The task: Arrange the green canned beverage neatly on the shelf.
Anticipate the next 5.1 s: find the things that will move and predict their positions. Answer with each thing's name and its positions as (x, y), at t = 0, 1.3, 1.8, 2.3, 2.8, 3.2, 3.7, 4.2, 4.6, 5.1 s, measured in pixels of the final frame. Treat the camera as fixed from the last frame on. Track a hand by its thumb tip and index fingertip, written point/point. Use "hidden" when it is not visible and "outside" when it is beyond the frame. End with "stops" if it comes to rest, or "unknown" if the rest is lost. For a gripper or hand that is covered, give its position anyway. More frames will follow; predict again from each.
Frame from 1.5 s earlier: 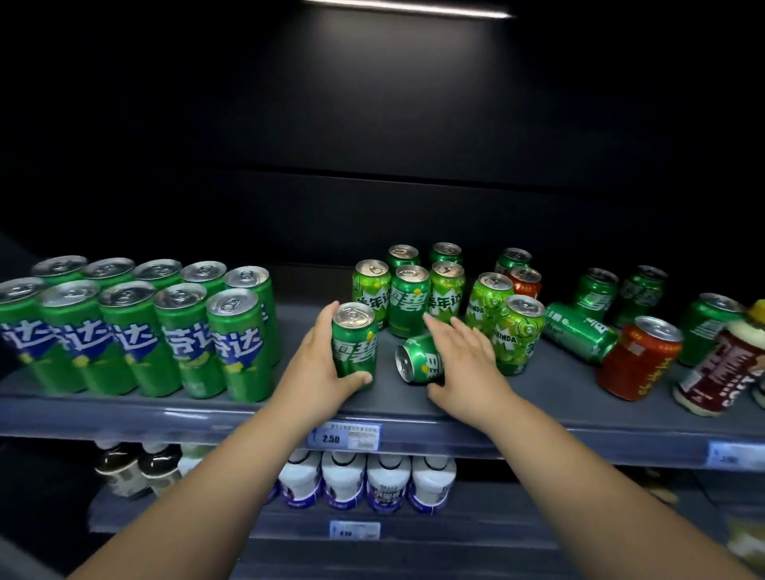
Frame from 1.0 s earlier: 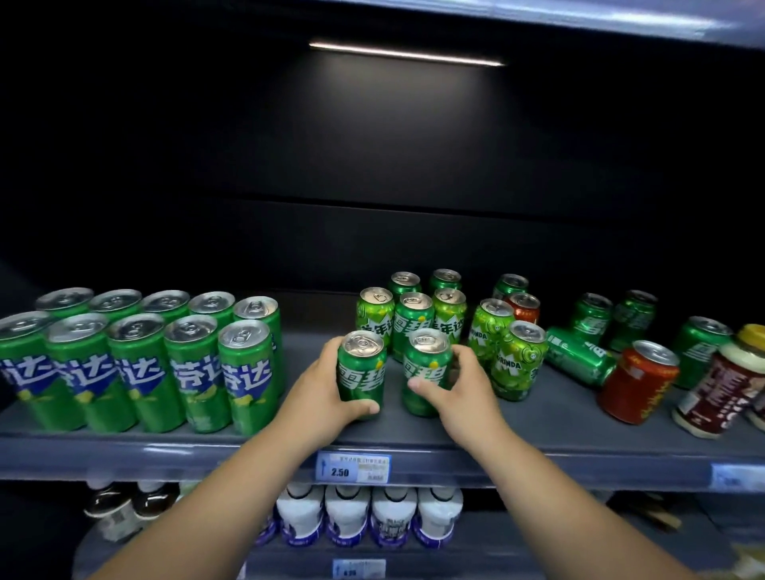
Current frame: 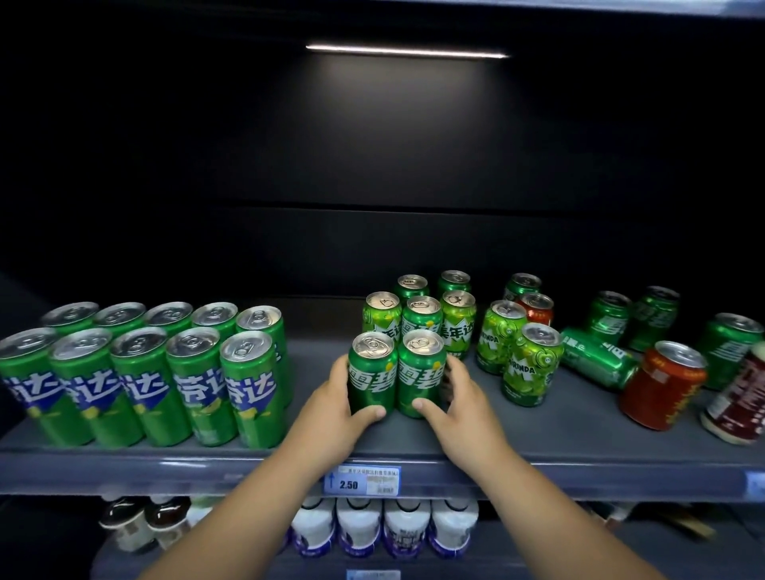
green Sprite can: (372, 373) (387, 356) stops
green Sprite can: (421, 372) (428, 353) stops
green Sprite can: (411, 287) (411, 287) (415, 288) (412, 253) (398, 295) (380, 391) (377, 407) (377, 405) (372, 404) (370, 404)
green Sprite can: (454, 282) (454, 282) (452, 282) (465, 245) (463, 292) (443, 391) (432, 403) (430, 407) (426, 406) (424, 406)
left hand: (384, 409)/(363, 351) (427, 285)/(417, 261) (418, 298)/(423, 273) (422, 245)/(424, 212) (404, 279)/(421, 230) (385, 383)/(408, 329) (385, 396)/(394, 353) (379, 394)/(398, 351) (370, 394)/(386, 344) (372, 396)/(378, 349)
right hand: (414, 402)/(438, 351) (477, 285)/(470, 262) (456, 293)/(440, 271) (465, 253)/(459, 214) (470, 291)/(463, 230) (451, 391)/(439, 326) (434, 402)/(432, 349) (432, 405)/(433, 351) (425, 408)/(425, 340) (417, 408)/(427, 362)

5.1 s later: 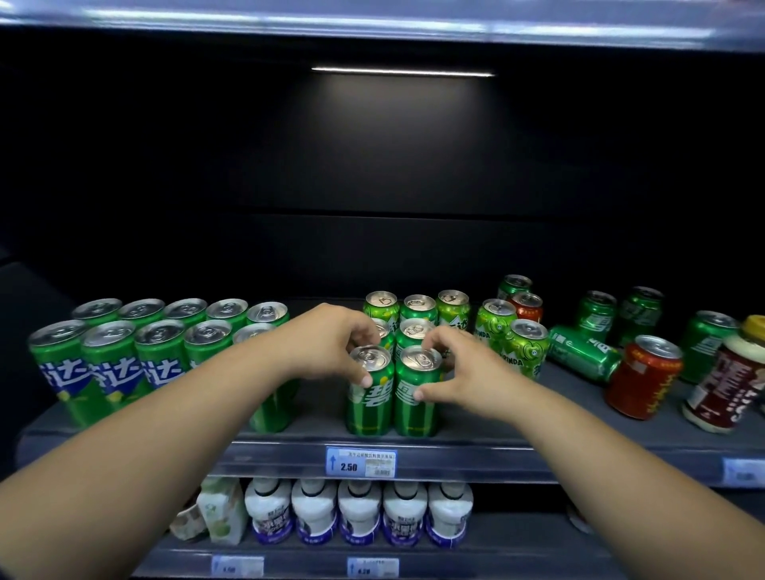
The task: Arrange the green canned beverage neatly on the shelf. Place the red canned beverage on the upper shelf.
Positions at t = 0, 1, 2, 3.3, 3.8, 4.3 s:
green Sprite can: (415, 335) (415, 336) (416, 336) (452, 335) stops
green Sprite can: (417, 391) (423, 375) stops
red Wanglaoji can: (527, 307) (527, 307) (527, 307) (527, 307) (538, 322) (536, 320)
red Wanglaoji can: (644, 377) (644, 377) (644, 377) (707, 375) (664, 371) (658, 350)
left hand: (370, 383)/(377, 341) (387, 339)/(389, 320) (395, 336)/(393, 318) (587, 349)/(581, 309) (564, 317)/(539, 289) (553, 319)/(545, 275)
right hand: (412, 394)/(422, 353) (409, 335)/(412, 321) (415, 328)/(419, 310) (649, 384)/(661, 328) (619, 384)/(631, 335) (615, 365)/(633, 320)

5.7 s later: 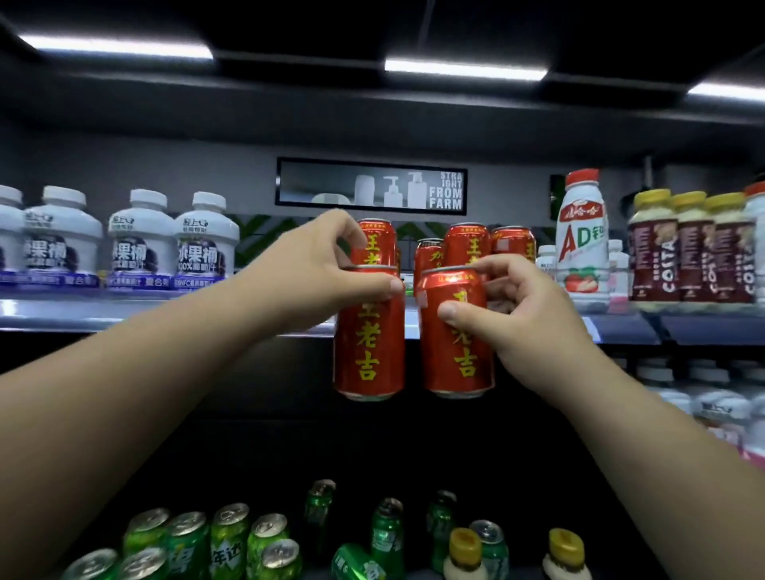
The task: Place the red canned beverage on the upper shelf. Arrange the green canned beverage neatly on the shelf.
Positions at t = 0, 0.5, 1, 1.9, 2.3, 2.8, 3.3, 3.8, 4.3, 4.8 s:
lime green Mirinda can: (146, 531) (146, 531) (146, 531) (146, 531) (146, 531) (146, 531) (148, 532) (162, 537) (156, 491) (273, 520)
lime green Mirinda can: (228, 539) (228, 539) (228, 539) (228, 539) (228, 539) (228, 539) (228, 539) (220, 542) (220, 497) (303, 524)
red Wanglaoji can: (368, 332) (297, 238) (314, 254) (314, 270) stops
red Wanglaoji can: (455, 332) (423, 241) (412, 252) (402, 274) stops
left hand: (404, 279)/(369, 244) (331, 200)/(292, 166) (343, 218)/(309, 199) (332, 372)/(333, 329) (213, 559)/(220, 509) outside/(138, 542) (133, 542)/(154, 512) (142, 553)/(179, 505) (151, 499)/(181, 447) (270, 518)/(295, 445)
right hand: (438, 304)/(466, 260) (407, 211)/(438, 183) (395, 229)/(425, 198) (346, 374)/(356, 316) (293, 548)/(301, 488) outside/(259, 545) (200, 554)/(223, 512) (213, 538)/(236, 500) (210, 503)/(232, 465) (291, 525)/(314, 469)

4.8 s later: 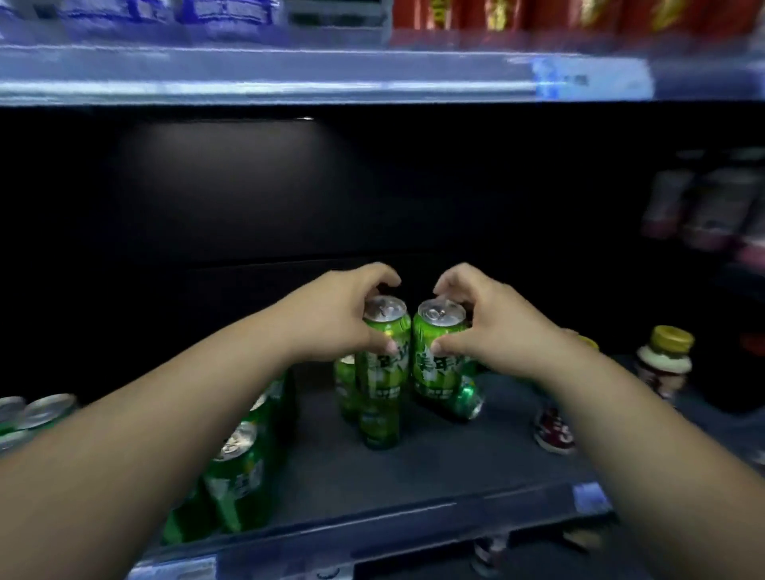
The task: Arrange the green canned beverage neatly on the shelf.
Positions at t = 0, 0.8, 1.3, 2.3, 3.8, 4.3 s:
green Sprite can: (272, 381) (272, 381) (282, 375) (302, 363) (300, 408) (300, 404)
green Sprite can: (385, 332) (385, 332) (385, 332) (380, 329) (318, 459) (301, 468)
lime green Mirinda can: (384, 348) (473, 434) stops
lime green Mirinda can: (439, 348) (521, 430) (524, 438) stops
left hand: (394, 346)/(396, 273) (489, 441)/(476, 377) (321, 390)/(321, 352) (307, 359)/(317, 324) (300, 375)/(301, 386) (302, 377)/(302, 389)
right hand: (419, 350)/(430, 294) (518, 428)/(512, 378) (412, 397)/(411, 353) (376, 341)/(374, 303) (315, 506)/(324, 440) (295, 524)/(314, 464)

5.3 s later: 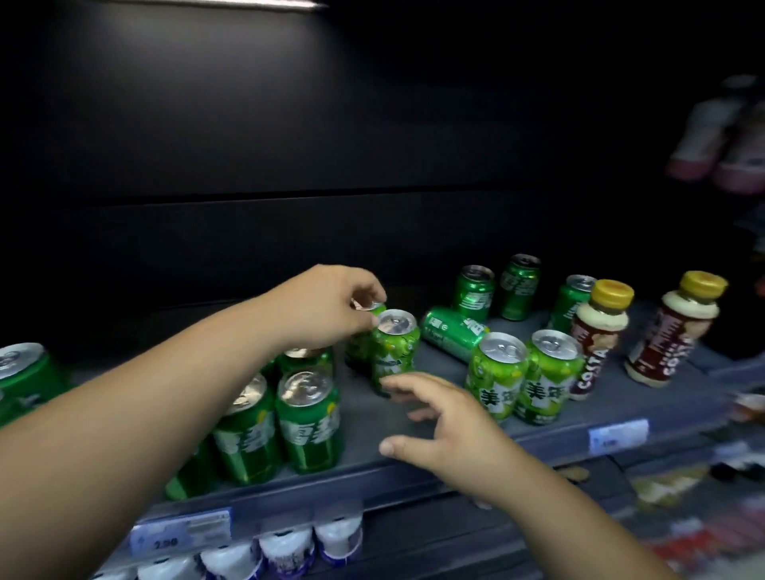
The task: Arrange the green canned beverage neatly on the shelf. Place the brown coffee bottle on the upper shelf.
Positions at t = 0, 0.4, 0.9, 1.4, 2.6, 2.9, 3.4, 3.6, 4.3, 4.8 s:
brown Costa coffee bottle: (595, 338) (595, 338) (595, 338) (604, 340) outside outside outside outside outside outside
brown Costa coffee bottle: (675, 329) (675, 329) (675, 329) (668, 330) outside outside outside outside outside outside
left hand: (377, 319)/(383, 302) (517, 411)/(491, 329) (594, 357)/(563, 282) (610, 348)/(598, 261) outside outside outside outside outside outside
right hand: (376, 444)/(376, 378) (577, 421)/(584, 397) (630, 387)/(638, 369) (676, 366)/(693, 352) outside outside outside outside outside outside

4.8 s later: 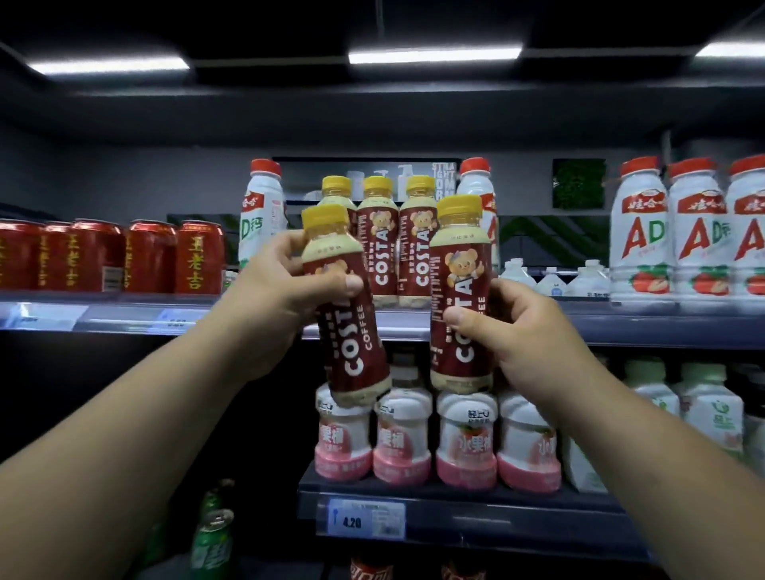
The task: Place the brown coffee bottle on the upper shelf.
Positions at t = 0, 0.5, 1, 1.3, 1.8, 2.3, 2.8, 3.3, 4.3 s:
brown Costa coffee bottle: (344, 306) (262, 215) (287, 226) (339, 220) (436, 242) (431, 248) (429, 237) (420, 235) (495, 228)
brown Costa coffee bottle: (460, 294) (362, 269) (367, 272) (429, 260) (559, 218) (523, 244) (526, 258) stops
white AD milk bottle with red cap: (477, 203) (477, 203) (477, 203) (477, 203) (477, 203) (477, 203) (477, 203) (469, 221) (574, 231)
left hand: (368, 298)/(346, 242) (290, 203)/(278, 167) (315, 205)/(297, 178) (368, 205)/(355, 176) (459, 222)/(442, 192) (449, 229)/(438, 204) (451, 213)/(434, 183) (443, 215)/(422, 188) (517, 205)/(488, 186)
right hand: (445, 312)/(449, 290) (357, 285)/(371, 269) (369, 285)/(379, 271) (424, 276)/(436, 259) (535, 231)/(546, 222) (499, 255)/(503, 250) (458, 205)/(501, 171) (445, 200)/(476, 189) (555, 209)/(589, 204)

